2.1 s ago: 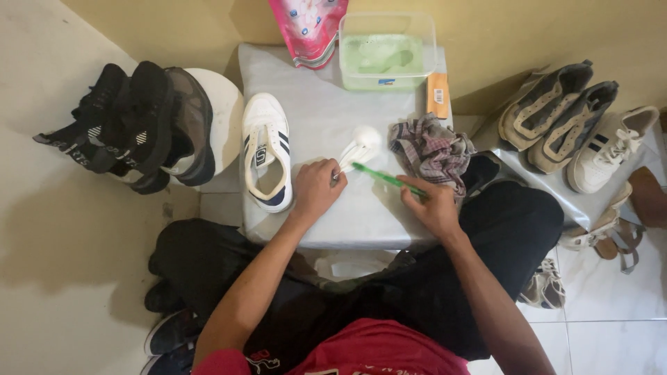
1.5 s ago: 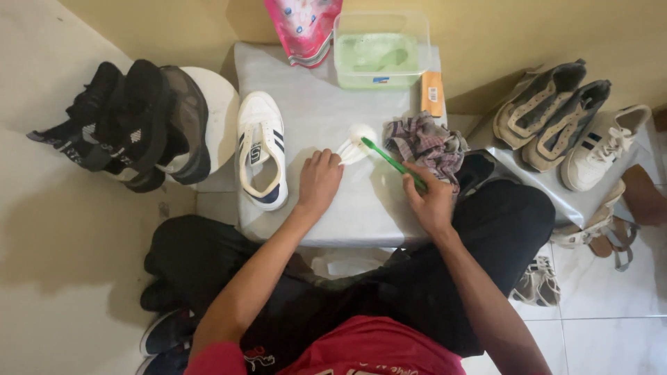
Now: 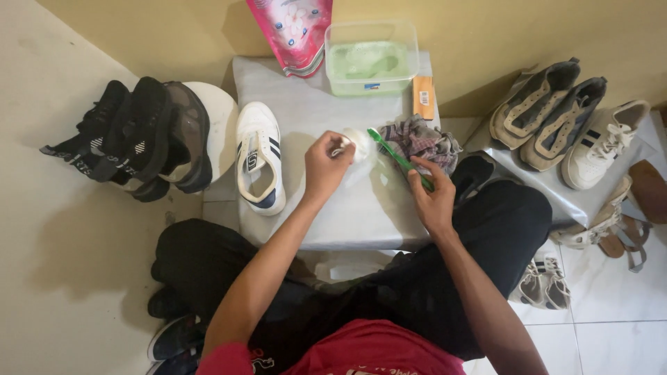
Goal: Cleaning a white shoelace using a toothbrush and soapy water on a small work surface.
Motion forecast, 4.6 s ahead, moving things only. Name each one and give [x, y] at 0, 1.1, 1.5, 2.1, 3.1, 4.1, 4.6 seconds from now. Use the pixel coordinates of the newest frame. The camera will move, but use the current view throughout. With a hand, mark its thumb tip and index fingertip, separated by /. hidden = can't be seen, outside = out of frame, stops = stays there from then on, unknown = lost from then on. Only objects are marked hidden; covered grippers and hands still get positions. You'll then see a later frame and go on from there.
green toothbrush: [399, 159] [389, 169] [383, 175] [372, 172] [376, 166] [382, 177] [379, 176]
left hand: [351, 148]/[346, 144] [338, 168]/[338, 165] [335, 170]/[339, 170] [335, 172]/[335, 156] [336, 175]/[335, 174] stops
right hand: [412, 172]/[411, 157] [404, 180]/[399, 171] [397, 184]/[394, 177] [387, 183]/[383, 174] [389, 180]/[385, 169] [397, 187]/[394, 180] [396, 184]/[394, 176]

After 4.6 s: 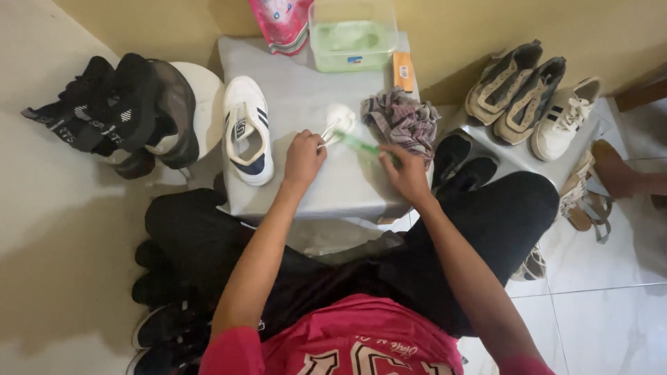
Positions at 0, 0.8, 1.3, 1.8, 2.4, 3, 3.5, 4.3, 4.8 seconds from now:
white shoelace: [333, 127] [337, 126] [333, 124] [340, 93] [357, 41] [357, 53] [358, 58] [354, 23] [358, 56]
green toothbrush: [365, 148] [381, 129] [380, 132] [389, 132] [385, 136] [394, 30] [387, 48] [400, 25] [408, 18]
left hand: [321, 149]/[321, 146] [319, 145]/[321, 142] [323, 138]/[324, 132] [329, 86]/[331, 80] [348, 33]/[355, 28] [343, 43]/[349, 46] [345, 43]/[344, 42] [347, 9]/[354, 6] [357, 46]/[362, 37]
right hand: [381, 155]/[379, 148] [391, 141]/[393, 133] [394, 155]/[396, 145] [399, 150]/[401, 142] [399, 159]/[403, 152] [408, 31]/[413, 30] [400, 49]/[399, 44] [416, 37]/[418, 31] [426, 32]/[428, 28]

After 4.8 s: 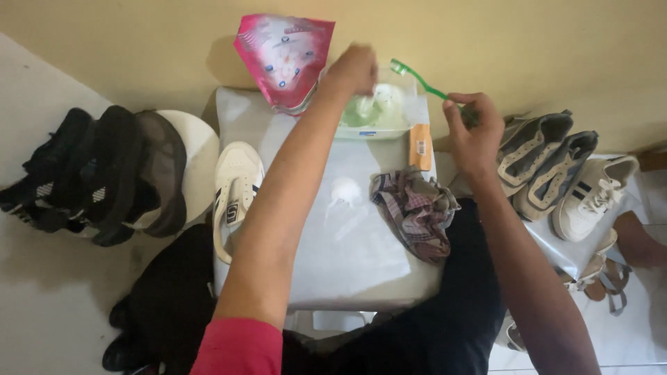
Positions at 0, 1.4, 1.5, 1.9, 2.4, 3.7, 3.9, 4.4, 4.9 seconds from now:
white shoelace: [366, 104] [364, 81] [362, 80] [351, 84] [341, 93] [328, 103] stops
green toothbrush: [428, 87] [436, 133] [436, 137] [436, 147] [418, 160] [328, 153] [328, 146] [343, 167] [286, 225]
plaid cloth rag: [416, 211] [416, 211] [416, 211] [416, 211] [393, 198] [347, 204] [346, 204] [339, 205] [330, 231]
left hand: [365, 94]/[371, 85] [361, 66]/[366, 61] [356, 68]/[361, 62] [346, 74]/[352, 68] [335, 85]/[338, 80] [325, 103]/[327, 97] [325, 105]/[326, 98] [323, 103]/[324, 94] [325, 99]/[324, 94]
right hand: [448, 105]/[451, 100] [457, 157]/[455, 153] [456, 160]/[455, 157] [452, 174]/[450, 179] [386, 203]/[403, 192] [321, 192]/[341, 177] [325, 191]/[320, 175] [324, 186]/[321, 179] [287, 250]/[292, 223]

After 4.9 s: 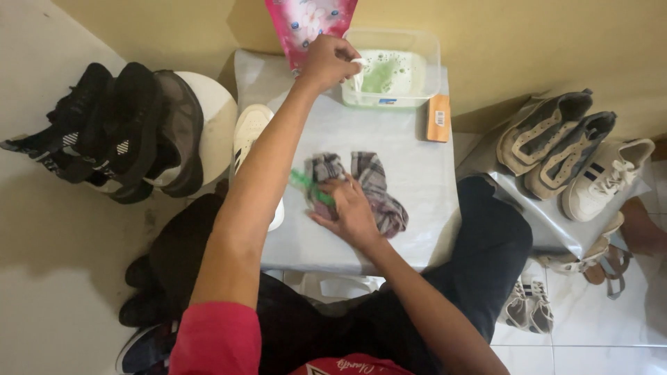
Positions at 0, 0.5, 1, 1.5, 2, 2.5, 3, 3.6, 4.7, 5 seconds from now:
green toothbrush: [314, 190] [385, 154] [310, 199] [379, 156] [326, 244] [431, 182] [434, 206] [364, 185] [446, 162] [608, 174]
plaid cloth rag: [362, 192] [389, 185] [354, 211] [414, 187] [367, 222] [431, 188] [421, 214] [379, 221] [459, 155] [547, 137]
right hand: [313, 214]/[320, 187] [363, 177]/[365, 175] [304, 218]/[319, 202] [381, 185]/[385, 174] [326, 260]/[338, 248] [423, 196]/[432, 190] [390, 216]/[399, 228] [340, 217]/[366, 197] [444, 171]/[464, 174] [542, 150]/[592, 143]

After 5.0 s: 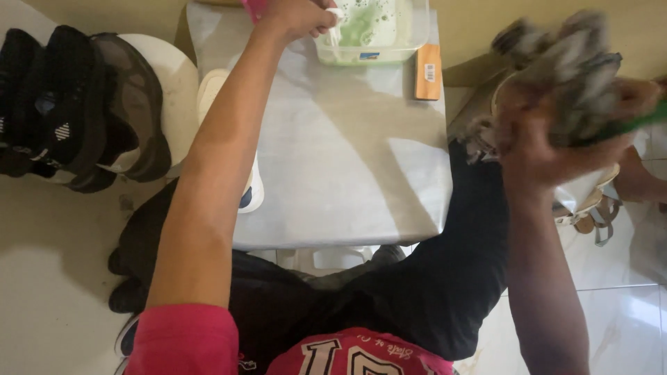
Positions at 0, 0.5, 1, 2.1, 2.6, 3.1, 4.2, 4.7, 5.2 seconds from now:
white shoelace: [335, 27] [337, 28] [338, 26] outside outside outside [341, 154] [347, 159] [342, 153]
green toothbrush: [625, 126] [593, 89] [408, 117] [425, 114] [426, 112] [445, 87] [396, 128] [399, 146] [394, 145]
plaid cloth rag: [558, 83] [452, 97] [389, 146] [407, 135] [406, 136] [413, 121] [434, 138] stops
left hand: [334, 21]/[332, 18] [335, 23]/[335, 20] [334, 23]/[334, 16] outside outside outside [335, 181]/[333, 178] [338, 186]/[333, 186] [337, 174]/[328, 185]
right hand: [548, 100]/[611, 89] [469, 97]/[530, 87] [397, 162]/[416, 157] [405, 154]/[434, 154] [402, 151]/[431, 152] [433, 118]/[441, 134] [415, 161]/[411, 149] [407, 175]/[415, 147] [406, 180]/[408, 158]

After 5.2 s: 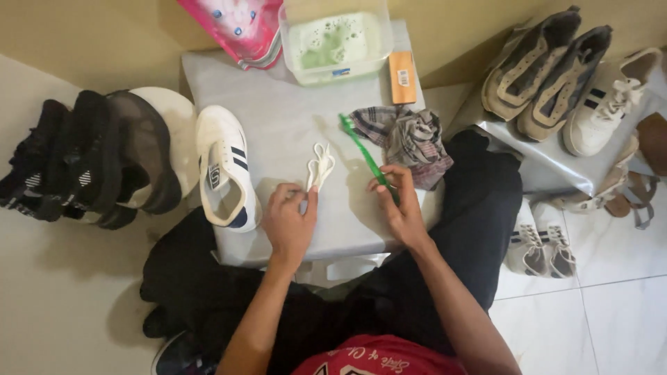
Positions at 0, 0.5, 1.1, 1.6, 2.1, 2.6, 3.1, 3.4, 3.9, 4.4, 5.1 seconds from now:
green toothbrush: [367, 155] [367, 133] [308, 144] [354, 150] [335, 126] [332, 137] [335, 160] [337, 158] [328, 169] [326, 185] [327, 183]
left hand: [316, 188]/[310, 198] [306, 190]/[305, 184] [305, 187]/[301, 185] [312, 186]/[304, 177] [345, 197]/[341, 194] [328, 189]/[324, 192] [334, 196]/[328, 188] [334, 194]/[328, 186] [321, 193]/[322, 182] [315, 198]/[323, 194] [332, 198]/[328, 193]
right hand: [382, 187]/[382, 166] [370, 171]/[368, 162] [329, 160]/[330, 152] [359, 180]/[369, 182] [347, 153]/[355, 140] [348, 161]/[358, 156] [342, 186]/[343, 191] [344, 187]/[339, 191] [335, 196]/[335, 192] [349, 195]/[342, 187] [343, 199]/[340, 190]

